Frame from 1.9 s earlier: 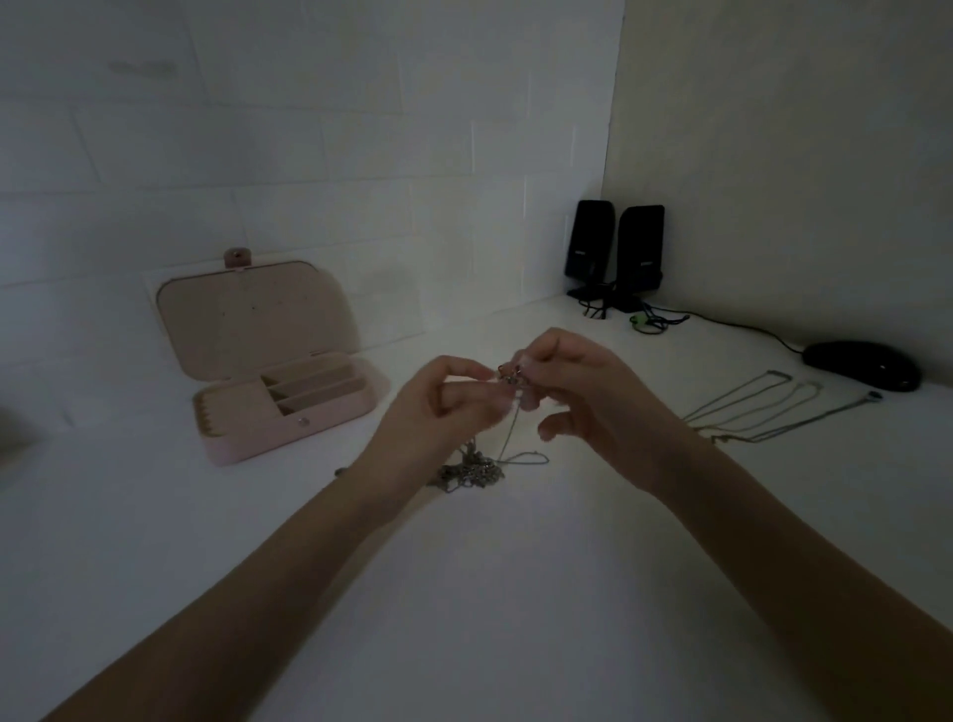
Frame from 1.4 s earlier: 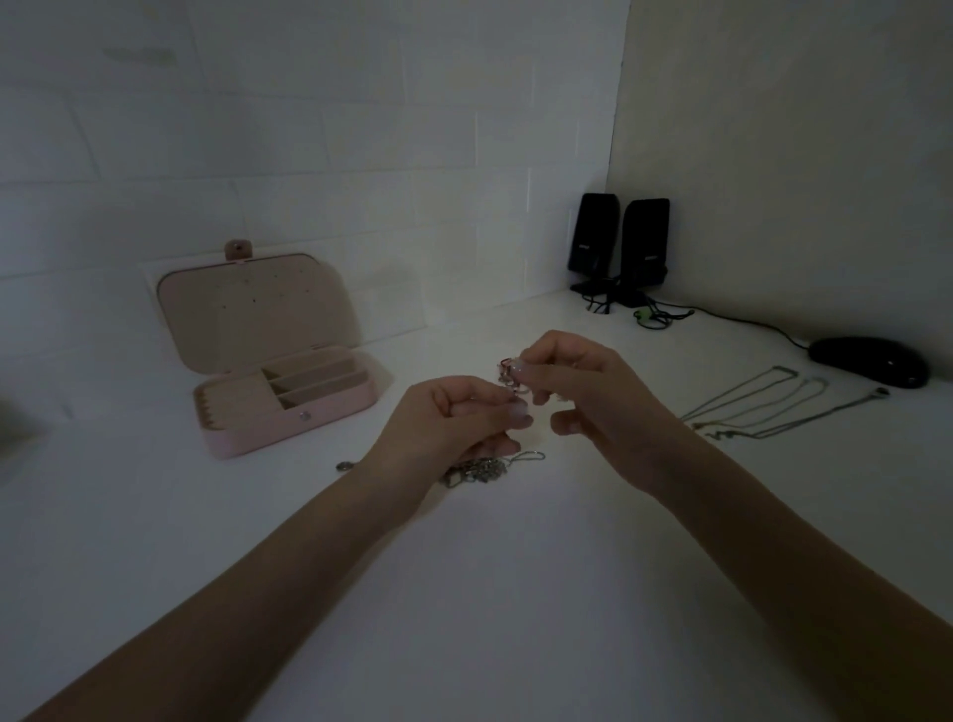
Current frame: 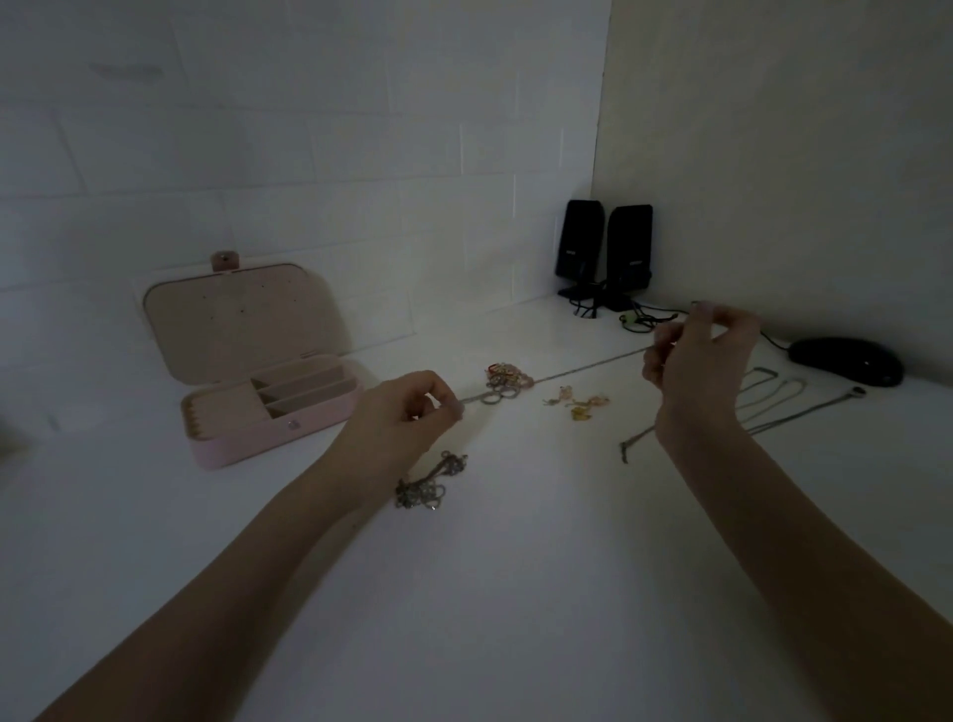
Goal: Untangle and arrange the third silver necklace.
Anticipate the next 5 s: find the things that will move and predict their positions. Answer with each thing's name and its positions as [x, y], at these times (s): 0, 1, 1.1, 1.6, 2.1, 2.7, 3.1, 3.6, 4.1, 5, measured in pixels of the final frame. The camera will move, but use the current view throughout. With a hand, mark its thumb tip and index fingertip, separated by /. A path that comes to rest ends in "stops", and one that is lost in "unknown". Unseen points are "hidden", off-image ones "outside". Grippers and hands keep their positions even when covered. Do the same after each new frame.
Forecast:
thin silver necklace: [566, 374] [495, 450] [494, 449] [489, 433] [502, 441] [499, 419] [534, 388] [537, 371] [539, 375] [538, 389]
left hand: [456, 403]/[452, 417] [449, 405]/[436, 436] [436, 397]/[428, 427] [389, 365]/[410, 393] [378, 354]/[401, 376] [350, 329]/[370, 355] [454, 399]/[442, 410] [438, 380]/[449, 396] [429, 378]/[437, 399] [404, 348]/[416, 353]
right hand: [707, 306]/[698, 311] [496, 384]/[510, 428] [495, 386]/[515, 434] [519, 368]/[552, 411] [513, 425]/[522, 438] [530, 419]/[540, 433] [561, 370]/[568, 391] [568, 358]/[576, 380] [564, 363]/[576, 385] [549, 387]/[583, 400]

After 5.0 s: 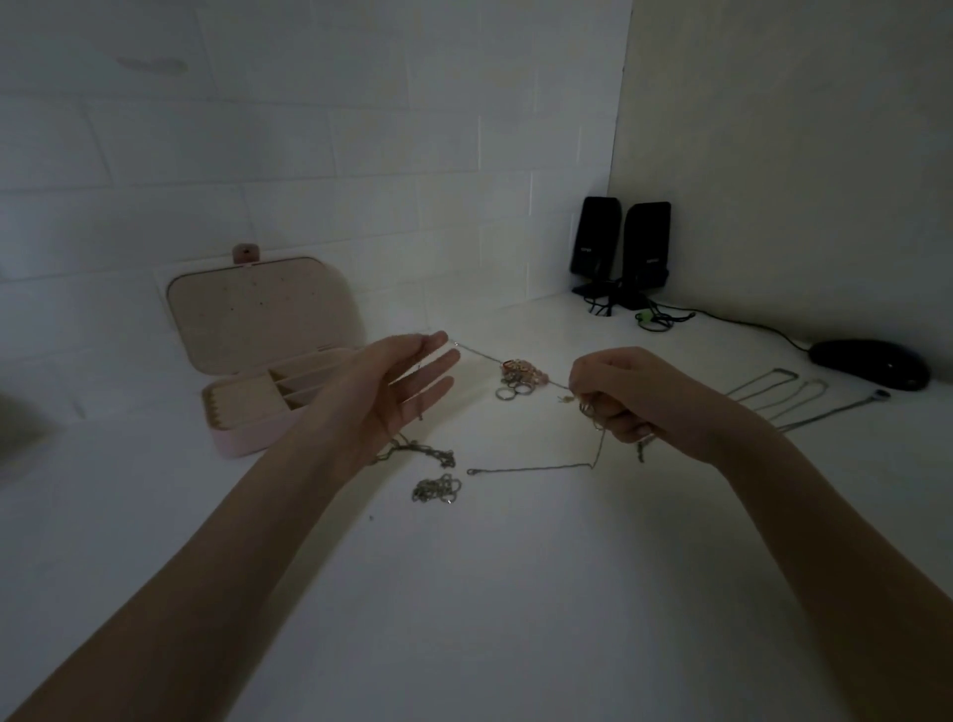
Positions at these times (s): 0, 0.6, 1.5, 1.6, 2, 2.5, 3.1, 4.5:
thin silver necklace: [557, 386] [557, 390] [485, 428] [495, 396] [542, 438] [553, 353] [594, 436] [502, 416]
left hand: [423, 342]/[435, 348] [409, 345]/[404, 343] [483, 375]/[479, 372] [466, 370]/[478, 364] [512, 404]/[500, 441] [439, 374]/[440, 402] [382, 378]/[362, 379] [513, 418]/[529, 400]
right hand: [568, 383]/[603, 397] [571, 388]/[608, 399] [487, 437]/[490, 454] [501, 400]/[509, 426] [543, 352]/[529, 373] [586, 313]/[567, 327] [599, 305]/[592, 322] [503, 384]/[494, 371]

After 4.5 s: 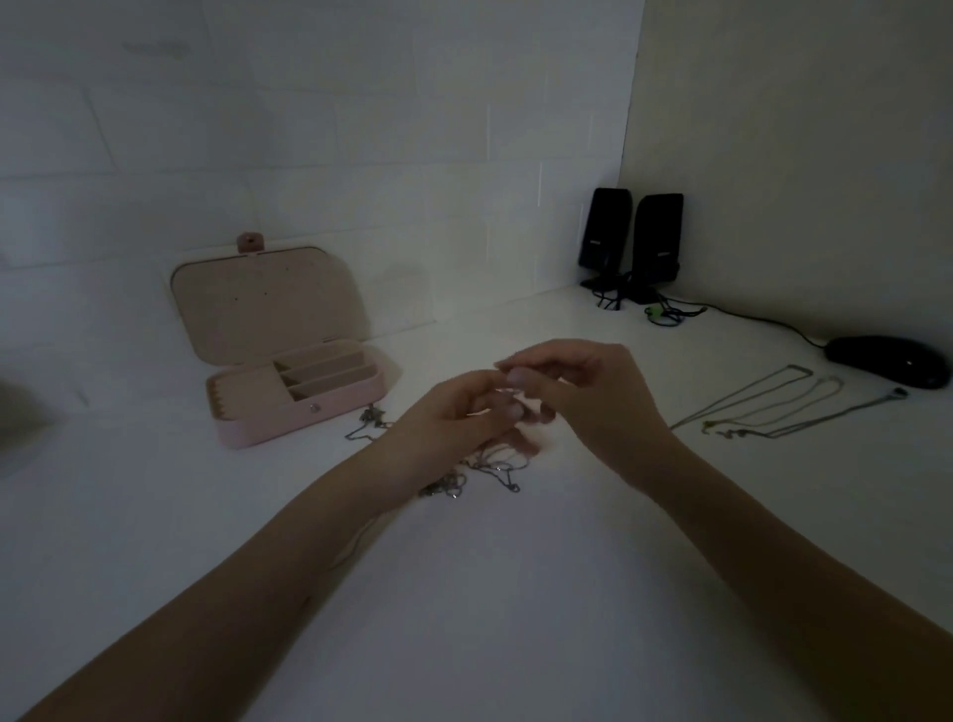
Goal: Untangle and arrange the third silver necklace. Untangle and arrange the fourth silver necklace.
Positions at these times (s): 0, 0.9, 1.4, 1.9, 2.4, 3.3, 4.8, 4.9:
thin silver necklace: [509, 409] [586, 344] [538, 338] [511, 346] [525, 354] [830, 450] [834, 427] [834, 427]
left hand: [520, 412]/[537, 394] [475, 401]/[474, 398] [420, 355]/[420, 360] [373, 336]/[371, 353] [381, 354]/[392, 358] [735, 461]/[759, 471] [551, 426]/[560, 420] [452, 433]/[453, 423]
right hand: [510, 377]/[501, 363] [692, 284]/[691, 283] [661, 301]/[643, 294] [635, 345]/[617, 334] [664, 321]/[645, 330] outside/[939, 359] [697, 397]/[675, 364] [573, 409]/[555, 373]

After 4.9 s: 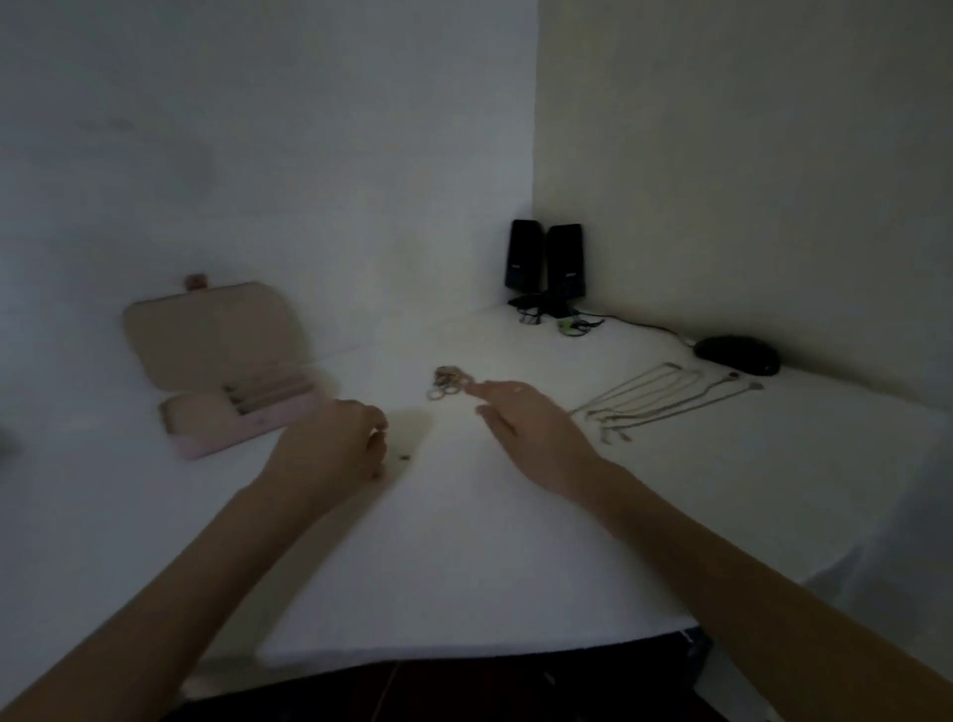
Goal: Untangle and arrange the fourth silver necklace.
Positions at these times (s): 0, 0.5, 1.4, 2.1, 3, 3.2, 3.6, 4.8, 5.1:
silver chain necklace: hidden [398, 441] [425, 400] [402, 432] [391, 410] [386, 397] [389, 372] [729, 421] [720, 412]
tangled silver pendant necklaces: [345, 431] [328, 441] [360, 427] [365, 448] [353, 429] stops
left hand: [383, 430]/[386, 423] [357, 457]/[354, 464] [354, 378]/[375, 384] [398, 403]/[397, 406] [331, 371]/[322, 387] [299, 343]/[305, 362] [306, 348]/[325, 361] [662, 455]/[664, 469] [682, 440]/[656, 459]
right hand: [478, 405]/[466, 378] [399, 415]/[393, 423] [434, 363]/[422, 360] [417, 394]/[407, 371] [445, 335]/[462, 383] [455, 335]/[471, 378] [460, 347]/[455, 356] [783, 393]/[776, 393] [801, 387]/[785, 380]

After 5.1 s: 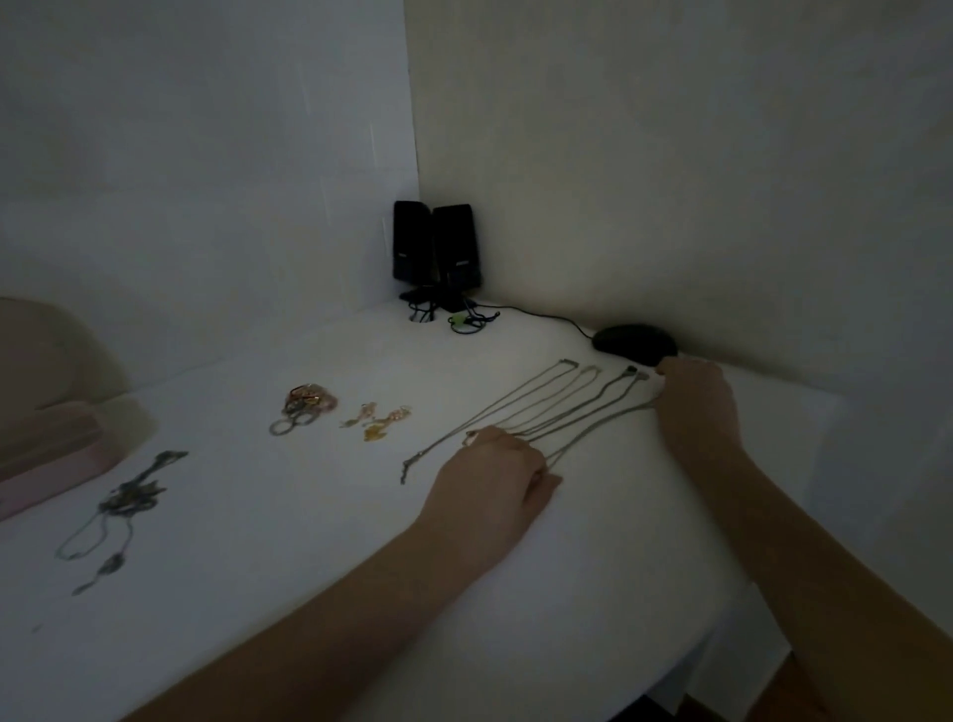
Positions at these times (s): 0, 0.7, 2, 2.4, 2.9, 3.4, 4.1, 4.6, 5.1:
silver chain necklace: [600, 423] [564, 427] [553, 434] stops
tangled silver pendant necklaces: [128, 500] [128, 500] [151, 509] [156, 500] [136, 521] [152, 489] [166, 486] [165, 517] [156, 539]
left hand: [557, 465]/[532, 488] [551, 459]/[520, 494] [138, 493]/[127, 513] [71, 452]/[82, 468] [145, 492]/[144, 502] [72, 439]/[62, 467] [32, 423]/[75, 460] [57, 425]/[72, 498] [90, 437]/[100, 482]
right hand: [685, 381]/[670, 372] [584, 374]/[591, 353] [147, 516]/[139, 491] [159, 460]/[176, 464] [167, 396]/[164, 417] [141, 495]/[164, 495] [148, 471]/[200, 509] [138, 474]/[170, 480] [106, 503]/[111, 496]

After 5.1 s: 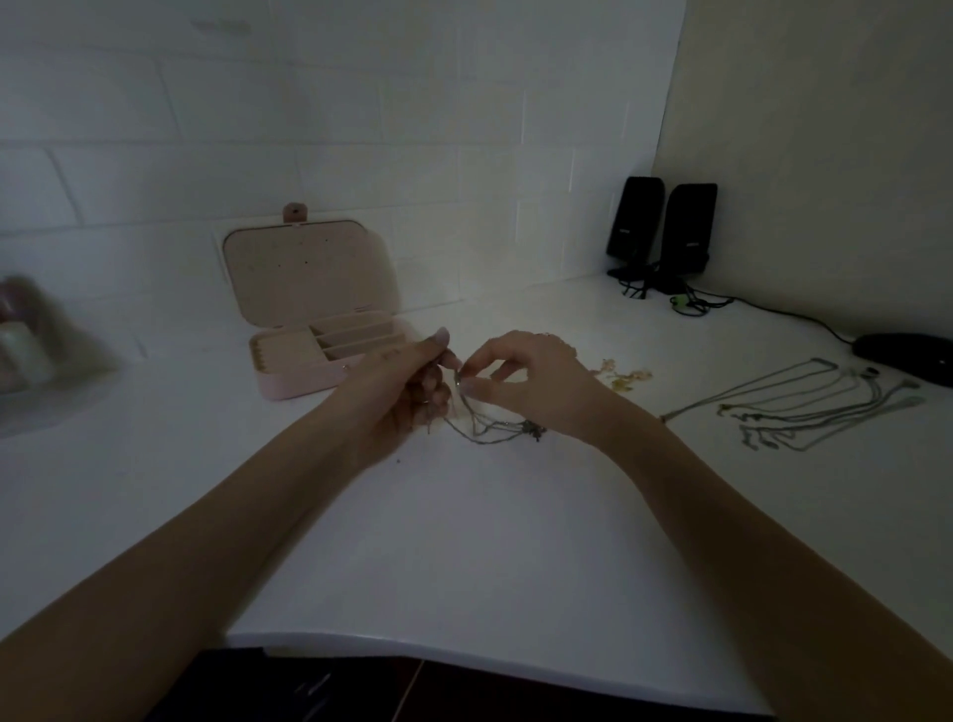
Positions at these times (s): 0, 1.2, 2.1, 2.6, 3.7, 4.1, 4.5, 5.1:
left hand: [450, 329]/[457, 365] [440, 339]/[456, 343] [457, 363]/[461, 367] [468, 370]/[470, 378] [450, 350]/[455, 373] [440, 343]/[419, 361] [445, 349]/[440, 363] [441, 348]/[449, 356]
right hand: [455, 383]/[459, 377] [521, 287]/[507, 325] [468, 351]/[477, 357] [477, 347]/[478, 358] [470, 364]/[473, 382] [481, 348]/[475, 369] [464, 361]/[464, 365] [474, 359]/[477, 368]

